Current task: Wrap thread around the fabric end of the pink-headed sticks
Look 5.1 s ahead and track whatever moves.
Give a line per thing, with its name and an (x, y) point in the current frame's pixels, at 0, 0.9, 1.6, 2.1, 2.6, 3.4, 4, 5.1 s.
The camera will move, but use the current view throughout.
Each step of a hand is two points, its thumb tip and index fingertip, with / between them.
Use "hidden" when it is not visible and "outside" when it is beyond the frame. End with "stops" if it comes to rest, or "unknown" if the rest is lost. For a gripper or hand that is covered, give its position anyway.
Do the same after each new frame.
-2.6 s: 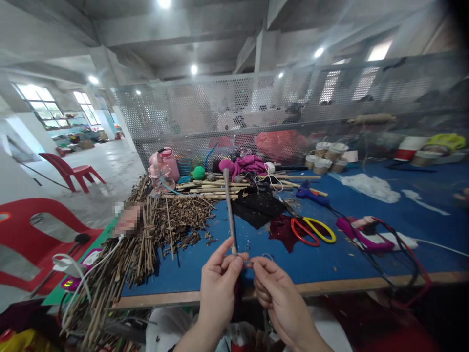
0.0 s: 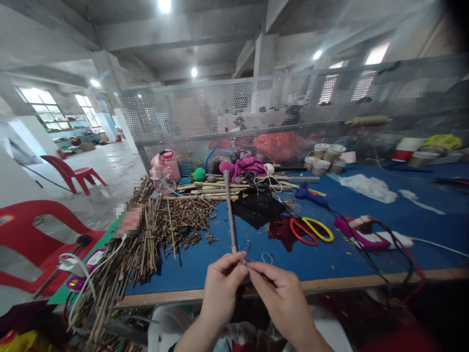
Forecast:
gray thread: (246, 263) (261, 283) (255, 272) (261, 273) (250, 269) (251, 275) (258, 290) (253, 267)
left hand: (248, 265)/(248, 256) (261, 264)/(257, 272) (260, 275)/(261, 290) (255, 270)/(258, 284) (242, 268)/(233, 242) (248, 270)/(227, 232) (259, 293)/(255, 271) (244, 265)/(239, 258)
right hand: (249, 271)/(240, 265) (265, 290)/(259, 249) (260, 266)/(257, 275) (257, 272)/(254, 271) (256, 265)/(252, 270) (250, 270)/(252, 279) (259, 293)/(257, 288) (257, 267)/(257, 272)

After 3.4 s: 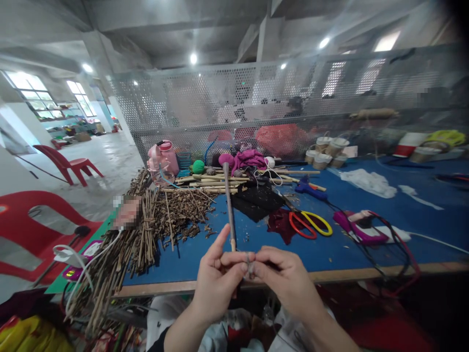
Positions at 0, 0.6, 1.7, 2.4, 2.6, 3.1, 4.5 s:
gray-wrapped stick with maroon fabric end: (232, 225) (232, 225) (232, 225) (232, 225) (232, 225) (232, 225) (219, 223)
gray thread: (251, 269) (258, 284) (253, 261) (264, 262) (267, 265) (268, 282) (243, 232)
left hand: (248, 264)/(226, 225) (258, 287)/(254, 265) (243, 258)/(239, 251) (224, 245)/(211, 244) (243, 268)/(243, 262) (260, 295)/(270, 312) (227, 238)/(219, 235)
right hand: (250, 264)/(251, 272) (259, 287)/(257, 281) (257, 261)/(257, 266) (276, 257)/(281, 251) (274, 265)/(279, 260) (275, 272)/(288, 272) (238, 231)/(243, 237)

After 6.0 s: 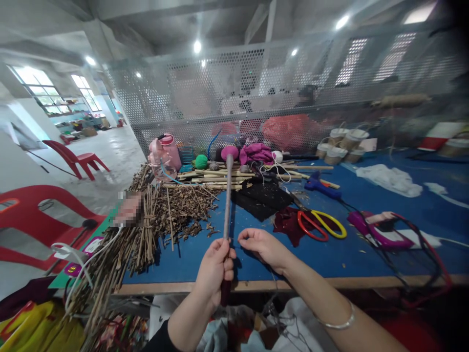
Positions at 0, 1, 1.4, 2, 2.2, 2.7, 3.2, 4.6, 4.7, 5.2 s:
gray-wrapped stick with maroon fabric end: (226, 227) (229, 220) (229, 217) (233, 219) (233, 220) (232, 221) (232, 220) (243, 193) (241, 192) (235, 194)
gray thread: (271, 271) (263, 268) (260, 266) (263, 270) (263, 269) (261, 270) (260, 270) (262, 247) stops
left hand: (228, 238)/(228, 244) (226, 223)/(231, 234) (222, 217)/(222, 231) (235, 230)/(238, 240) (238, 235)/(234, 246) (233, 233)/(237, 241) (233, 234)/(238, 241) (243, 205)/(241, 219) (241, 203)/(243, 218) (239, 204)/(236, 217)
right hand: (236, 243)/(240, 243) (234, 233)/(227, 227) (230, 228)/(225, 222) (234, 223)/(229, 225) (231, 224)/(231, 228) (231, 224)/(233, 229) (233, 226)/(228, 229) (239, 197)/(239, 202) (241, 196)/(238, 202) (235, 200)/(232, 204)

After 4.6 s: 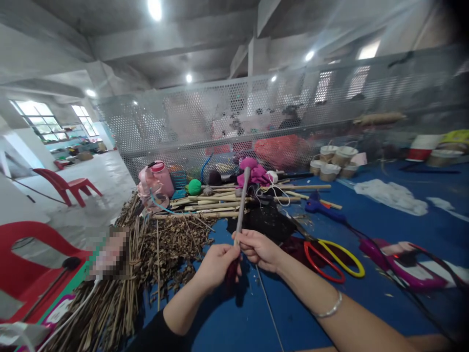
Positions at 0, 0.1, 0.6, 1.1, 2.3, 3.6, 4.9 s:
gray-wrapped stick with maroon fabric end: (239, 229) (238, 228) (230, 230) (234, 230) (235, 231) (232, 235) (229, 235)
gray thread: (268, 304) (267, 303) (264, 305) (266, 311) (267, 305) (270, 318) (267, 318)
left hand: (241, 245)/(240, 262) (239, 244)/(242, 260) (235, 244)/(234, 260) (168, 291)/(160, 290) (240, 247)/(241, 261) (237, 250)/(237, 265) (235, 253)/(228, 263)
right hand: (235, 235)/(236, 239) (237, 234)/(234, 239) (231, 239)/(228, 242) (235, 237)/(233, 240) (237, 240)/(233, 242) (231, 245)/(232, 249) (227, 247)/(232, 248)

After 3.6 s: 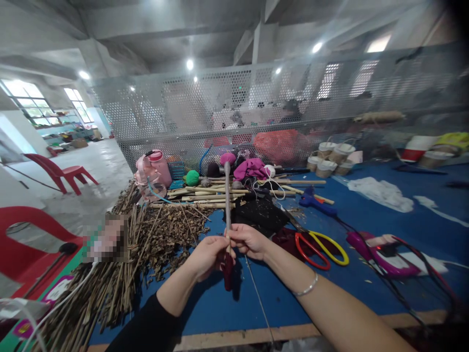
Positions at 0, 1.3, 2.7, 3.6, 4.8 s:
left hand: (232, 237)/(231, 252) (229, 240)/(223, 249) (226, 236)/(218, 248) (225, 235)/(218, 246) (226, 234)/(227, 243)

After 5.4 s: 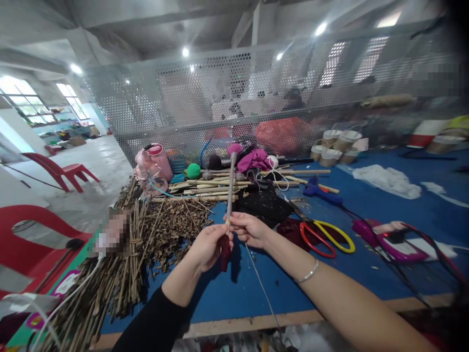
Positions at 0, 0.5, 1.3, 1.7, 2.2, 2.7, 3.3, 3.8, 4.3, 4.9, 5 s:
gray-wrapped stick with maroon fabric end: (229, 211) (231, 212) (234, 211) (233, 212) (234, 209) (238, 207) (233, 208) (230, 211) (227, 212) stops
gray thread: (262, 286) (264, 285) (266, 288) (266, 290) (266, 290) (268, 281) (263, 275) (263, 278) (266, 282) stops
left hand: (231, 224)/(231, 233) (236, 236)/(227, 245) (233, 228)/(232, 240) (231, 254)/(227, 265) (229, 245)/(228, 244) (236, 224)/(239, 233) (233, 223)/(235, 231) (233, 224)/(237, 235) (231, 226)/(229, 237) stops

